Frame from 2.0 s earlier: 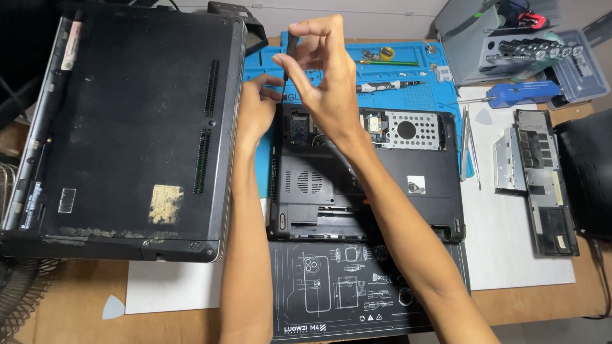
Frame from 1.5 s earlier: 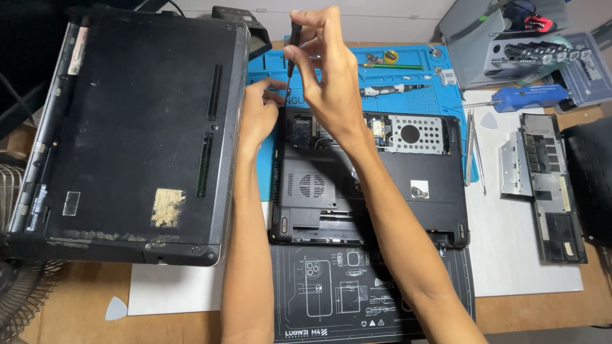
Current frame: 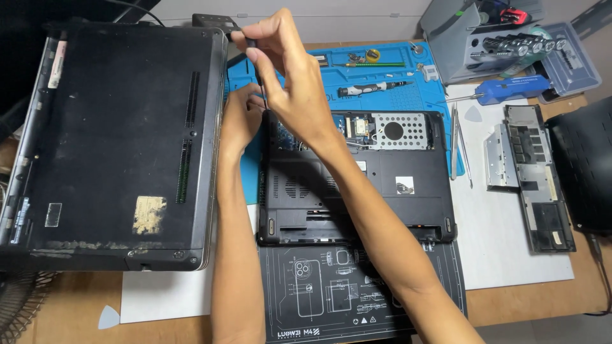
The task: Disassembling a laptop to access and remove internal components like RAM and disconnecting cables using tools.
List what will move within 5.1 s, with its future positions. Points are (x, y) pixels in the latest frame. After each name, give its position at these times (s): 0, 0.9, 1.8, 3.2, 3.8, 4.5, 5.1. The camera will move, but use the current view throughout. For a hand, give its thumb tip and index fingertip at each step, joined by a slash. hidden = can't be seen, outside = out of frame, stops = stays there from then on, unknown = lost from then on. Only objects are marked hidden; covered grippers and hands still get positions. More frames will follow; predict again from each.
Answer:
black screwdriver with blue cap: (259, 75) (264, 73) (262, 75) (286, 56) (295, 64) (405, 84) (562, 52)
left hand: (246, 110)/(267, 101) (247, 110)/(272, 90) (248, 109)/(272, 92) (255, 99)/(271, 69) (263, 109)/(281, 73) (265, 102)/(276, 70) (413, 157)/(422, 168)
right hand: (253, 50)/(247, 41) (252, 56)/(261, 32) (252, 55)/(259, 37) (291, 44)/(289, 32) (299, 56)/(296, 48) (432, 63)/(463, 48) outside

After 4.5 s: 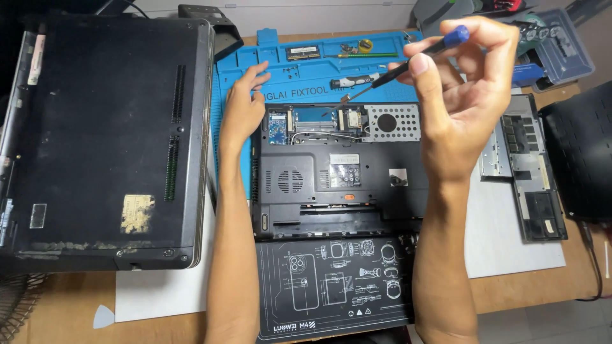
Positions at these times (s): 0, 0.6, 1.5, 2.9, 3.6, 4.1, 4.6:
black screwdriver with blue cap: (394, 74) (554, 38) (542, 42) (404, 114) (417, 104) (419, 98) (423, 99)
left hand: (256, 95)/(266, 61) (405, 149)/(415, 159) (440, 314)/(451, 295) (372, 141)/(373, 100) (406, 126)/(409, 120) (409, 114)/(416, 127) (418, 124)/(415, 104)
right hand: (421, 51)/(453, 35) outside (609, 39)/outside (399, 111)/(405, 103) (413, 106)/(420, 103) (404, 103)/(431, 93) (404, 104)/(405, 98)

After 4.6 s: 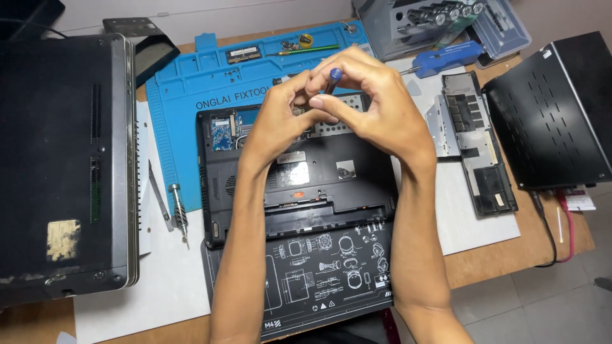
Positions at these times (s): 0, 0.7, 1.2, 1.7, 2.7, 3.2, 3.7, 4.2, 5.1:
black screwdriver with blue cap: (328, 91) (320, 90) (318, 88) (321, 87) (367, 63) (376, 62) (370, 66) (361, 64) (366, 55)
left hand: (340, 115)/(334, 96) (329, 107)/(338, 108) (327, 104)/(332, 107) (323, 107)/(319, 117) (216, 92)/(221, 89) (220, 87)/(203, 79) (234, 89)/(228, 69) (237, 92)/(231, 70) (279, 75)/(282, 82)
right hand: (310, 98)/(311, 92) (327, 93)/(317, 71) (310, 97)/(308, 78) (313, 94)/(314, 82) (388, 37)/(391, 20) (398, 37)/(395, 22) (387, 42)/(387, 26) (375, 43)/(377, 28) (385, 36)/(388, 22)

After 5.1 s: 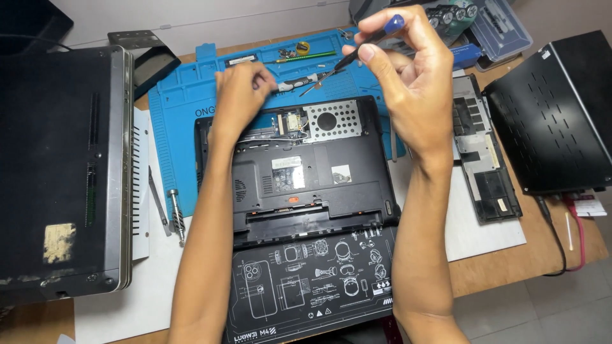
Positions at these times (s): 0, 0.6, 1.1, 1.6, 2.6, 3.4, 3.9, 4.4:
black screwdriver with blue cap: (346, 61) (354, 61) (349, 64) (342, 68) (313, 79) (303, 83) (297, 77) (293, 76)
left hand: (275, 83)/(278, 90) (263, 72)/(264, 82) (263, 72)/(267, 83) (269, 65)/(268, 74) (295, 110)/(293, 112) (294, 102)/(301, 101) (298, 83)/(311, 79) (299, 85)/(310, 89)
right hand: (363, 42)/(366, 28) (370, 41)/(370, 27) (365, 47)/(366, 35) (353, 51)/(354, 40) (318, 64)/(319, 55) (306, 70)/(306, 65) (290, 58)/(310, 48) (288, 46)/(308, 47)

